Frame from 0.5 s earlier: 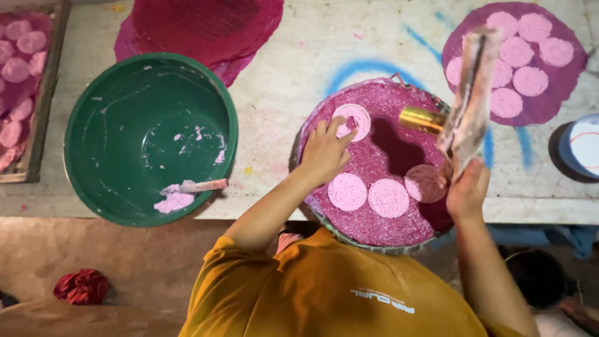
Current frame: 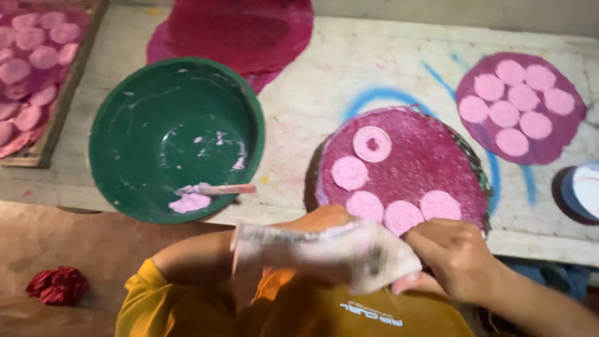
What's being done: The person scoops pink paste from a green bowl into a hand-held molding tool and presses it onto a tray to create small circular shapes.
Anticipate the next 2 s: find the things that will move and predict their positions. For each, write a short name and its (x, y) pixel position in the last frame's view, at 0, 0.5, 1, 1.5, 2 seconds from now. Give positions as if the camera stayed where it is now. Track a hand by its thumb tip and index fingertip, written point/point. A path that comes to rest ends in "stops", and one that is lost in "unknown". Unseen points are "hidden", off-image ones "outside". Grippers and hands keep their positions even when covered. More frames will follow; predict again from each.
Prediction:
wooden press mold with brass tube: (314, 245) (202, 273) (178, 173) (170, 166) (113, 163)
wooden plunger with handles: (374, 260) (258, 266) (220, 147) (153, 127) (136, 99)
left hand: (359, 250)/(372, 233) (219, 230)/(230, 225) (180, 201)/(207, 181) (181, 190)/(192, 177) (146, 163)/(139, 144)
right hand: (394, 285)/(409, 239) (280, 265)/(281, 247) (247, 125)/(237, 118) (196, 147)/(161, 161) (220, 159)/(193, 131)

